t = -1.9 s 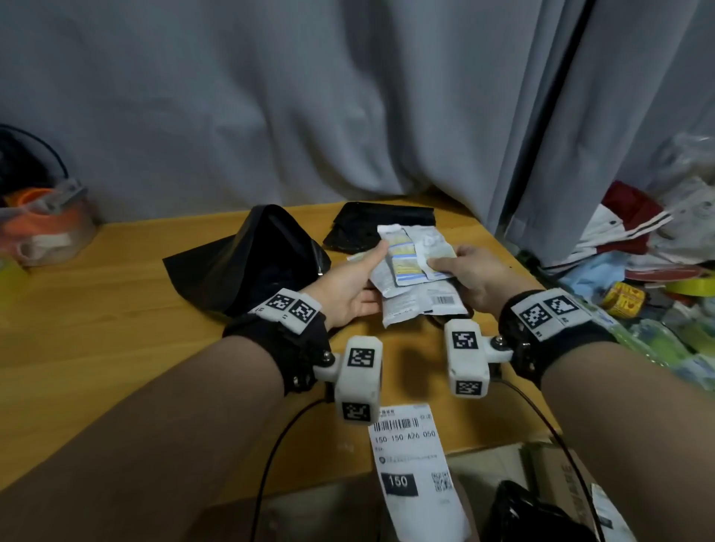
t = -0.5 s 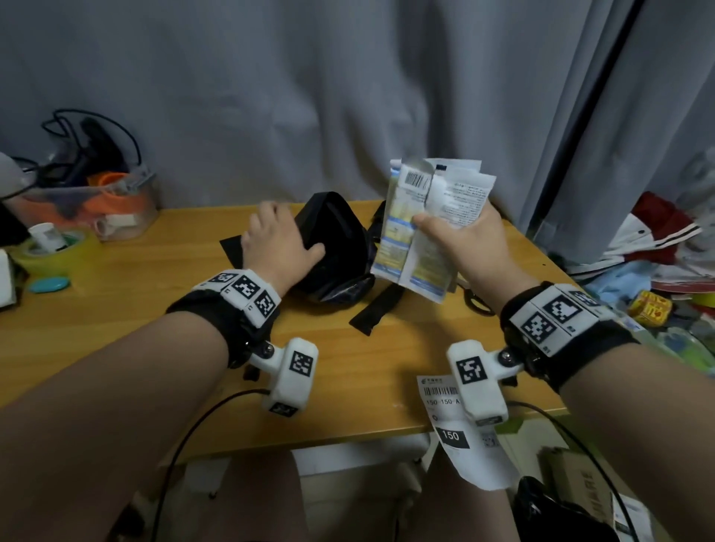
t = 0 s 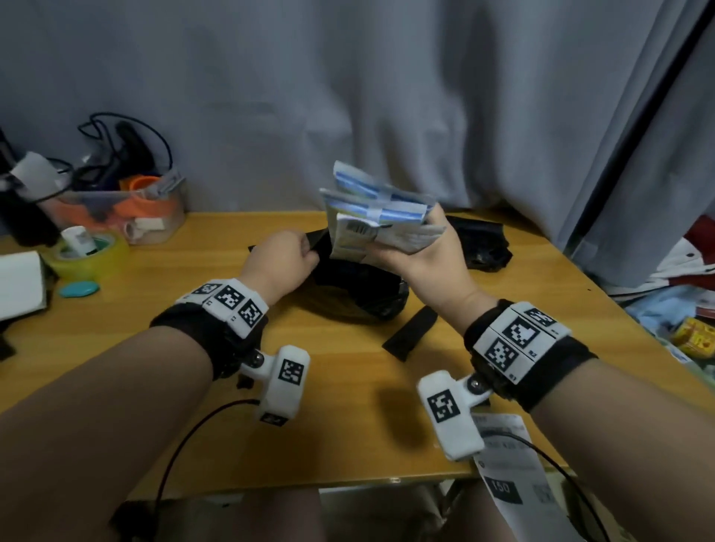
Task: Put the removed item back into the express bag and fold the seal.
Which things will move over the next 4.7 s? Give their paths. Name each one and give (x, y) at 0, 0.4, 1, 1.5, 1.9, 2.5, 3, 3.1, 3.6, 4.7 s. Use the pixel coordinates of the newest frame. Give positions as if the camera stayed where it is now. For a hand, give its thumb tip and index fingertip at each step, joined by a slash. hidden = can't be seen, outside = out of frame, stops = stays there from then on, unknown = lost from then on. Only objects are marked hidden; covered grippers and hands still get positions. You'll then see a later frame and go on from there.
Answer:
stack of white and blue sachets: (378, 218) (349, 243) (357, 252) (351, 291) (358, 295) hidden hidden hidden hidden hidden
black plastic express bag: (346, 282) (341, 272) (337, 246) (325, 253) (323, 257) (336, 226) (338, 194) (339, 192) (343, 206) (341, 289)
left hand: (312, 254)/(303, 260) (306, 234)/(299, 239) (327, 218)/(323, 217) (303, 266)/(297, 266) (310, 298)/(288, 305) (266, 206)/(267, 213) (256, 102)/(266, 115) (257, 103)/(275, 112) (277, 165)/(289, 166) (302, 322)/(307, 327)
right hand: (371, 249)/(397, 205) (349, 262)/(362, 234) (374, 266)/(370, 242) (374, 295)/(378, 249) (382, 273)/(403, 259) (417, 199)/(420, 210) (443, 104)/(444, 109) (436, 107)/(441, 105) (430, 187)/(431, 190) (413, 302)/(410, 286)

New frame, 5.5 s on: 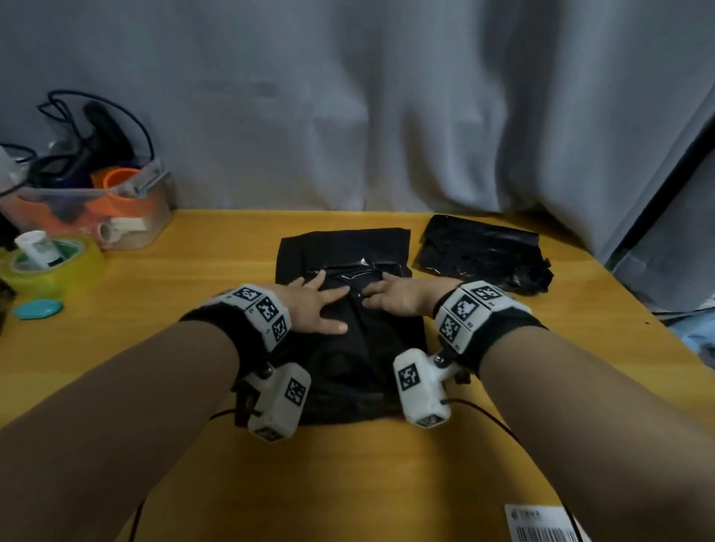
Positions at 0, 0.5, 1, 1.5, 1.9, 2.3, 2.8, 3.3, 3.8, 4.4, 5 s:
black plastic express bag: (349, 318) (339, 312) (346, 333) (344, 338) (345, 335) (356, 347) (364, 329) (338, 268) (332, 271) (343, 239) (342, 331)
narrow black plastic offcut strip: hidden hidden hidden (511, 401) (548, 361) stops
left hand: (349, 327)/(346, 286) (316, 357)/(319, 303) (326, 387)/(314, 335) (378, 455)/(379, 361) (340, 382)/(330, 337) (295, 379)/(317, 368) (307, 369)/(311, 366) (231, 256)/(256, 279) (222, 241)/(229, 270) (225, 221)/(238, 256) (332, 312)/(326, 273)
right hand: (366, 297)/(362, 292) (391, 366)/(383, 301) (435, 345)/(425, 326) (499, 364)/(475, 358) (420, 389)/(409, 359) (456, 361)/(450, 348) (477, 327)/(452, 316) (440, 270)/(437, 294) (417, 269)/(407, 285) (451, 233)/(442, 266) (354, 316)/(365, 272)

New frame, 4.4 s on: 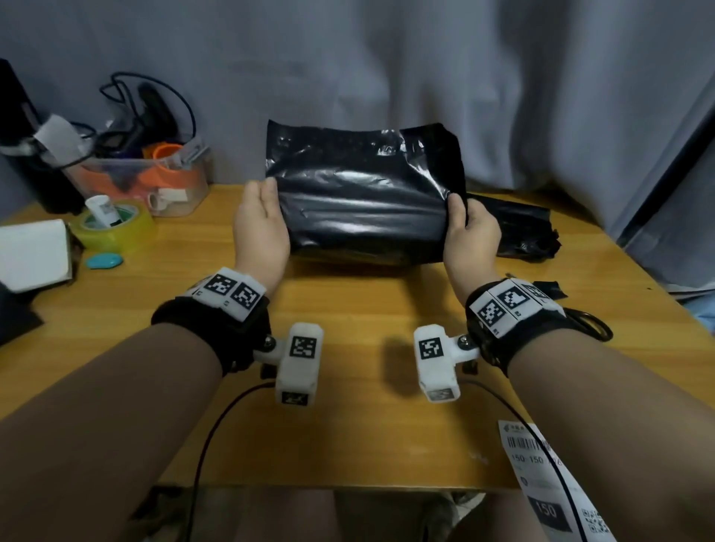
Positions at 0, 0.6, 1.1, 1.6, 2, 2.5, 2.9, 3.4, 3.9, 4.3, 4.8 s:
black plastic express bag: (364, 196) (360, 283) (368, 291) (370, 290) (373, 296) (373, 288) (382, 274) (381, 280) (377, 314) (383, 298) (385, 304)
left hand: (267, 177)/(277, 206) (352, 264)/(347, 233) (366, 340)/(352, 272) (371, 345)/(352, 286) (367, 274)/(345, 269) (356, 282)/(327, 298) (352, 260)/(345, 256) (346, 276)/(358, 249) (326, 283)/(317, 293) (338, 234)/(357, 223) (395, 309)/(383, 268)
right hand: (458, 193)/(449, 223) (372, 269)/(382, 232) (388, 336)/(383, 263) (375, 317)/(389, 269) (387, 335)/(401, 281) (392, 281)/(396, 253) (399, 330)/(384, 277) (395, 308)/(392, 261) (424, 288)/(413, 284) (450, 254)/(418, 229) (387, 284)/(387, 268)

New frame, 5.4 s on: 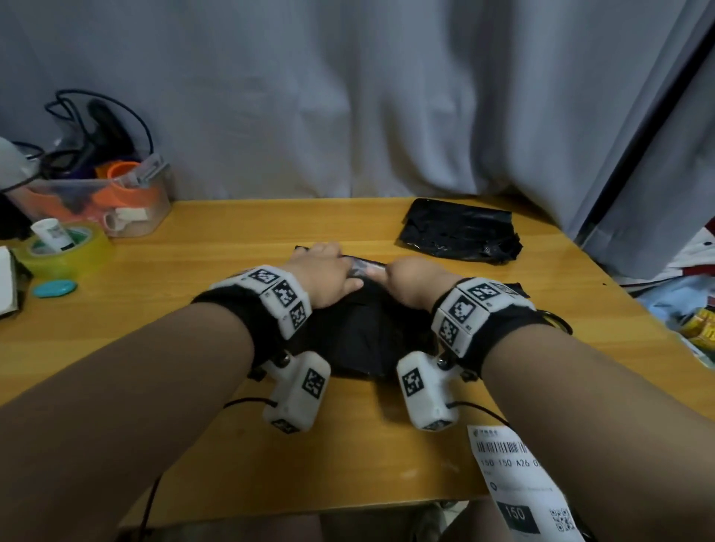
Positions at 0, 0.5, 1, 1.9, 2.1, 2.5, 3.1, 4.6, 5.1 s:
black plastic express bag: (357, 318) (357, 327) (369, 333) (372, 340) (373, 338) (376, 341) (378, 340) (361, 313) (355, 314)
clear adhesive liner strip: hidden hidden hidden (411, 287) (412, 269) (344, 268) (343, 266) (301, 201) (296, 218)
left hand: (364, 283)/(345, 269) (344, 306)/(322, 276) (372, 333)/(364, 301) (401, 279)/(397, 286) (403, 264)/(397, 253) (431, 276)/(422, 264) (420, 264)/(418, 262) (265, 194)/(270, 195) (220, 211)/(224, 217)
right hand: (368, 277)/(388, 281) (371, 312)/(389, 281) (394, 332)/(396, 297) (428, 299)/(427, 307) (427, 288)/(428, 288) (424, 286)/(421, 282) (421, 278)/(416, 279) (476, 256)/(467, 260) (476, 248)/(466, 249)

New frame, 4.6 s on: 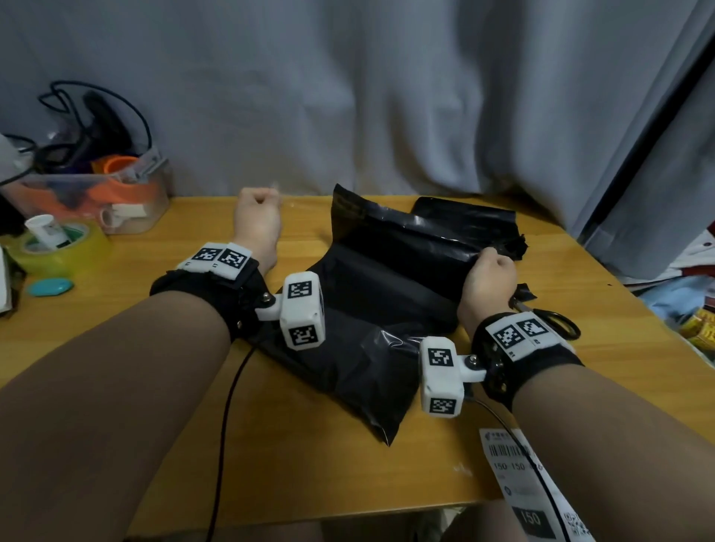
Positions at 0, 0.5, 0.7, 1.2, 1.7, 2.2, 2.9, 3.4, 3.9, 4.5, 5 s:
black plastic express bag: (369, 313) (362, 313) (361, 313) (358, 318) (363, 320) (362, 325) (371, 356) (382, 343) (364, 331) (355, 344) (370, 343)
clear adhesive liner strip: (307, 198) (302, 215) (297, 197) hidden hidden hidden (486, 240) hidden hidden (400, 291) (453, 288)
left hand: (271, 190)/(276, 191) (224, 207)/(228, 213) (239, 181)/(246, 173) (222, 200)/(223, 206) (268, 270)/(271, 274) (284, 246)/(288, 254) (514, 190)/(508, 232) (450, 189)/(465, 246) (341, 257)/(349, 236) (332, 294)/(332, 259) (373, 320)/(364, 294)
right hand: (486, 256)/(478, 260) (486, 247)/(476, 248) (486, 248)/(476, 247) (479, 245)/(470, 245) (459, 243)/(448, 245) (450, 249)/(442, 251) (442, 281)/(441, 285) (428, 281)/(425, 278) (440, 263)/(439, 262) (443, 306)/(442, 306) (497, 279)/(487, 271)

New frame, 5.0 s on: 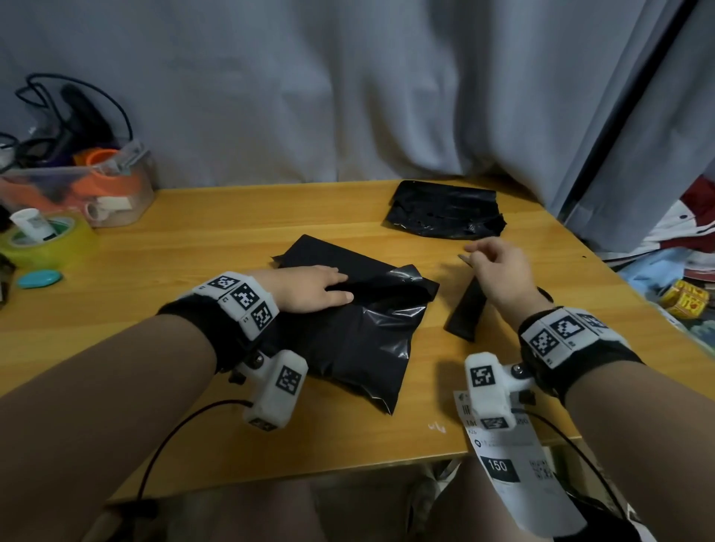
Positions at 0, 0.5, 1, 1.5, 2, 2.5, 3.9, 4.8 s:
black plastic express bag: (352, 318) (351, 319) (344, 312) (344, 314) (346, 318) (299, 305) (319, 315) (323, 270)
narrow black plastic offcut strip: (468, 307) (468, 307) (468, 307) (468, 307) (468, 307) (496, 275) (500, 287) (500, 287)
clear adhesive liner strip: (430, 264) (483, 285) (451, 287) (415, 289) (395, 298) hidden hidden hidden
left hand: (352, 296)/(345, 273) (374, 302)/(373, 283) (397, 323)/(397, 300) (334, 288)/(323, 274) (348, 283)/(317, 259) (339, 336)/(343, 297) (349, 359)/(344, 311) (335, 315)/(319, 281)
right hand: (471, 252)/(462, 245) (482, 291)/(490, 294) (453, 278)/(447, 254) (378, 332)/(371, 315) (416, 303)/(414, 300) (448, 300)/(458, 298) (341, 304)/(335, 290) (351, 300)/(361, 276)

